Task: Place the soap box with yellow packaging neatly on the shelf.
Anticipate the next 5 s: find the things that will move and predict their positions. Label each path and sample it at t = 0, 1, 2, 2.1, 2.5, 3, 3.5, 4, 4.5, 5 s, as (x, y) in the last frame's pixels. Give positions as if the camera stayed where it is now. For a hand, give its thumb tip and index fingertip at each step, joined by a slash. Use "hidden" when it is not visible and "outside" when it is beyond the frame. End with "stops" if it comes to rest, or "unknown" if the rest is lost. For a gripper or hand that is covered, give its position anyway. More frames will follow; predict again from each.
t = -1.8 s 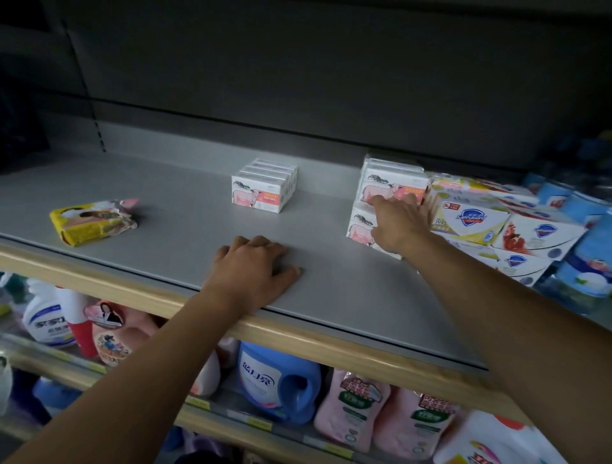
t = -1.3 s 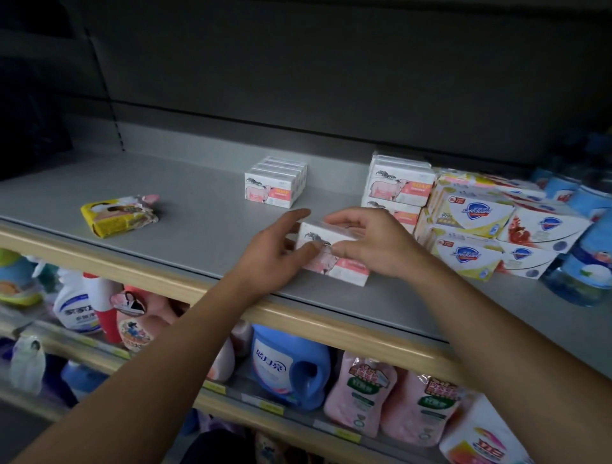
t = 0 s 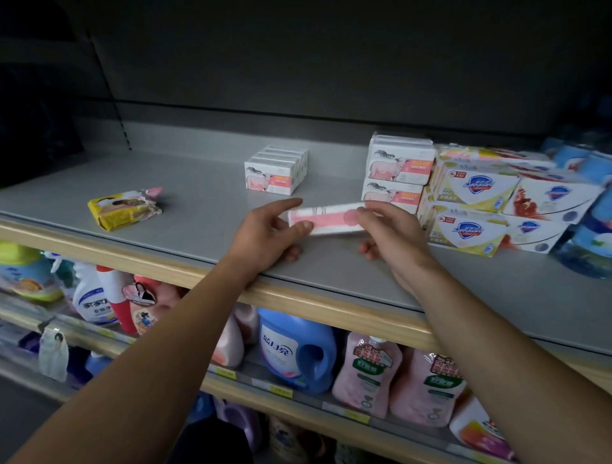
white and pink soap box: (327, 219) (321, 216) (315, 218) (316, 221) (333, 227) (302, 217) (257, 186) (253, 183) (251, 179) (258, 176)
left hand: (309, 223)/(305, 203) (301, 222)/(301, 201) (291, 215)/(298, 199) (290, 212)/(298, 205) (298, 226)/(298, 212) (232, 235)/(222, 227) (226, 232)/(218, 227) (227, 231)/(221, 225) (228, 233)/(220, 224) (307, 232)/(298, 219)
right hand: (351, 211)/(352, 207) (350, 228)/(347, 211) (334, 255)/(336, 206) (331, 253)/(337, 208) (349, 229)/(357, 206) (321, 223)/(321, 200) (274, 191)/(276, 171) (269, 185)/(270, 167) (269, 194)/(272, 165) (385, 170)/(395, 139)

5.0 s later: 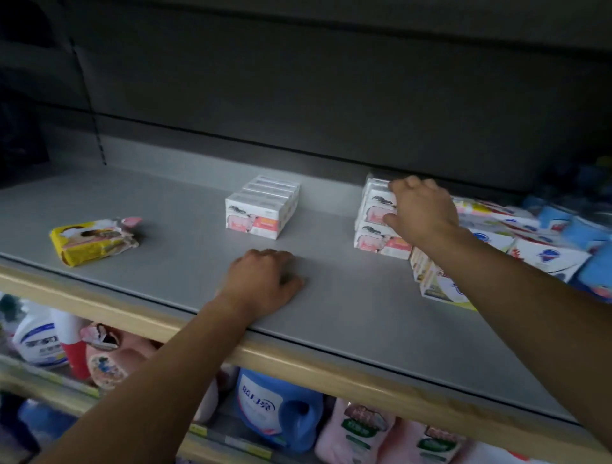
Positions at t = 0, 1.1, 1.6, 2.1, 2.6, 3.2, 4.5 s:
white and pink soap box: (387, 207) (381, 204) (297, 257) (290, 252) (312, 255) (300, 246) (304, 266)
left hand: (302, 278)/(291, 262) (303, 279)/(290, 268) (289, 259)/(286, 236) (263, 231)/(272, 233) (273, 233)/(276, 275) (270, 248)/(270, 223) (282, 258)/(280, 242)
right hand: (382, 217)/(393, 186) (381, 219)/(385, 185) (298, 261)/(297, 228) (310, 273)/(315, 230) (341, 239)/(321, 269) (322, 256)/(329, 235) (314, 272)/(322, 242)

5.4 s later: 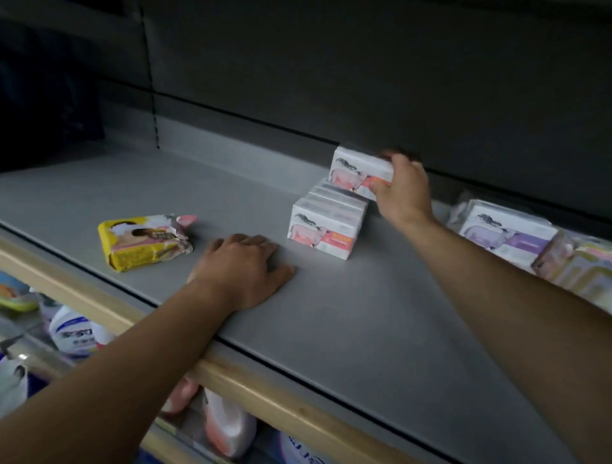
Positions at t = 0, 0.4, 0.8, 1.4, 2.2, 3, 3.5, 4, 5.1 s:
white and pink soap box: (361, 174) (351, 176) (347, 175) (345, 174) (354, 176) stops
white and pink soap box: hidden hidden hidden hidden (480, 277) (473, 293) (453, 322) (415, 299) (424, 283)
left hand: (297, 264)/(275, 249) (295, 267)/(276, 246) (295, 267)/(278, 247) (294, 266)/(277, 246) (402, 312)/(378, 297) (399, 310)/(374, 301) (412, 297)/(414, 273) (378, 257)/(378, 264) (384, 272)/(381, 247)
right hand: (369, 181)/(379, 154) (359, 178)/(369, 161) (358, 177)/(364, 159) (355, 180)/(366, 158) (467, 287)/(483, 249) (458, 282)/(465, 252) (431, 304)/(433, 265) (416, 331)/(432, 272) (440, 301)/(448, 274)

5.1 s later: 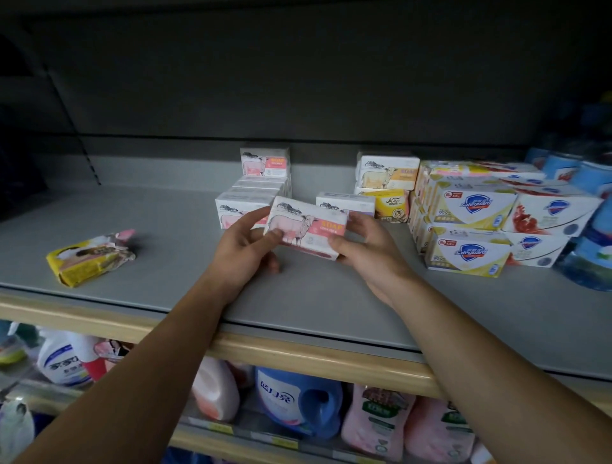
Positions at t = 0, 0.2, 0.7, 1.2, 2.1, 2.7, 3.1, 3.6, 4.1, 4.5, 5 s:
white and pink soap box: (306, 228) (305, 236) (295, 239) (307, 240) (305, 225) (257, 159) (257, 167) stops
white and purple soap box: (345, 206) (345, 206) (345, 206) (345, 206) (345, 206) (345, 206) (345, 206) (345, 206) (319, 227) (296, 259) (285, 243)
left hand: (280, 229)/(278, 212) (279, 246)/(284, 217) (284, 234)/(285, 223) (283, 239)/(286, 229) (218, 249)/(208, 246) (218, 254)/(204, 242) (219, 255)/(205, 240) (219, 254)/(206, 243) (216, 254)/(203, 242) (282, 257)/(281, 240) (255, 233)/(265, 251)
right hand: (328, 239)/(335, 218) (328, 249)/(329, 227) (321, 253)/(320, 233) (328, 228)/(333, 222) (314, 223)/(323, 199) (265, 154)/(275, 145) (267, 161)/(271, 149) (320, 190)/(327, 173) (319, 233)/(316, 203) (294, 261)/(296, 216) (313, 241)/(310, 250)

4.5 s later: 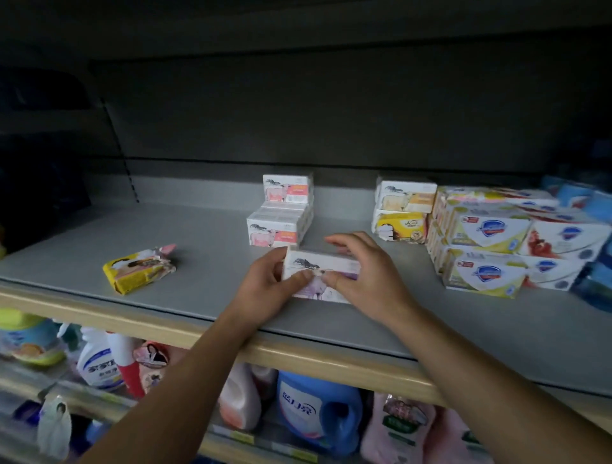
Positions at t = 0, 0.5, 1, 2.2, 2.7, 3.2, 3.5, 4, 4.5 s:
white and purple soap box: (321, 276) (314, 261) (330, 261) (313, 266) (327, 268) (328, 274) (325, 253) (279, 185) (276, 194)
left hand: (311, 274)/(310, 258) (287, 251)/(295, 267) (300, 260)/(300, 269) (288, 262)/(292, 244) (300, 267)/(304, 276) (300, 275)/(298, 262) (249, 270)/(236, 255) (244, 270)/(233, 269) (246, 271)/(236, 262)
right hand: (322, 277)/(324, 237) (340, 260)/(336, 268) (354, 254)/(344, 264) (333, 287)/(326, 249) (347, 255)/(353, 245) (343, 274)/(349, 244) (336, 254)/(341, 231) (291, 184)/(297, 168) (289, 191)/(292, 177)

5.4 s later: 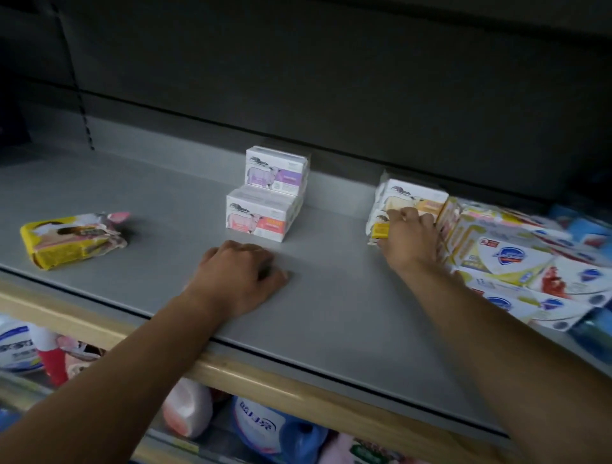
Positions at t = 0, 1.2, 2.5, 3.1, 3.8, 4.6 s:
torn yellow soap package: (388, 232) (301, 255) (100, 233) stops
white and pale yellow soap box: (414, 201) (414, 201) (414, 201) (414, 201) (404, 199) (313, 260)
left hand: (285, 271)/(263, 271) (289, 273)/(284, 247) (147, 257)/(126, 225) (282, 263)/(273, 245) (299, 263)/(274, 274) (298, 246)/(302, 245)
right hand: (387, 236)/(394, 212) (314, 259)/(315, 247) (234, 294)/(243, 274) (354, 240)/(364, 217) (398, 197)/(402, 180) (305, 287)/(315, 227)

